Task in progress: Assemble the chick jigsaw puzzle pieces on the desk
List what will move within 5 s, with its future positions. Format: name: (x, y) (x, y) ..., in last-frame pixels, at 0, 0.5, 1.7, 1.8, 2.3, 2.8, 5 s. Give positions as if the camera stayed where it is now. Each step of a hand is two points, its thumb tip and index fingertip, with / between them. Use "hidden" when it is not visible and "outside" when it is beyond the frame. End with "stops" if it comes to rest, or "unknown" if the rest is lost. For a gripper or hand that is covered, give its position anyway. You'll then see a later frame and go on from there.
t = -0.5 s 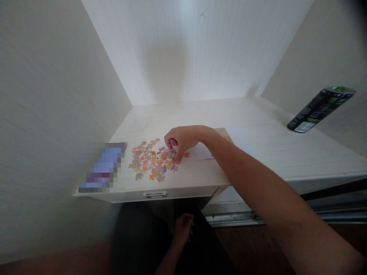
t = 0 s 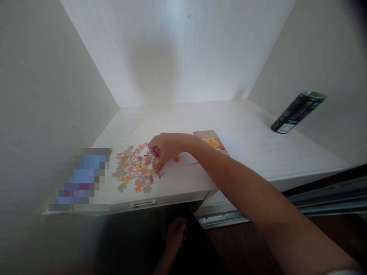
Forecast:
orange-pink puzzle piece: hidden hidden (149, 156) (150, 155) (175, 150) (179, 147) (182, 158)
right hand: (157, 172)/(158, 158) (153, 166)/(151, 163) (157, 160)/(152, 162) (160, 156)/(150, 157) (176, 154)/(175, 150) (179, 150)/(174, 151) (181, 161)/(179, 157)

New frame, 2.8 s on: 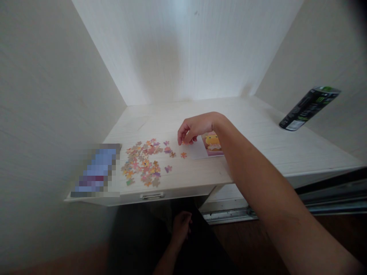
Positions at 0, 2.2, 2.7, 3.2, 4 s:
orange-pink puzzle piece: (186, 143) (189, 154) stops
right hand: (186, 145)/(181, 146) (188, 156)/(186, 153) (188, 154)/(186, 152) (187, 153)/(185, 152) (206, 117)/(205, 116)

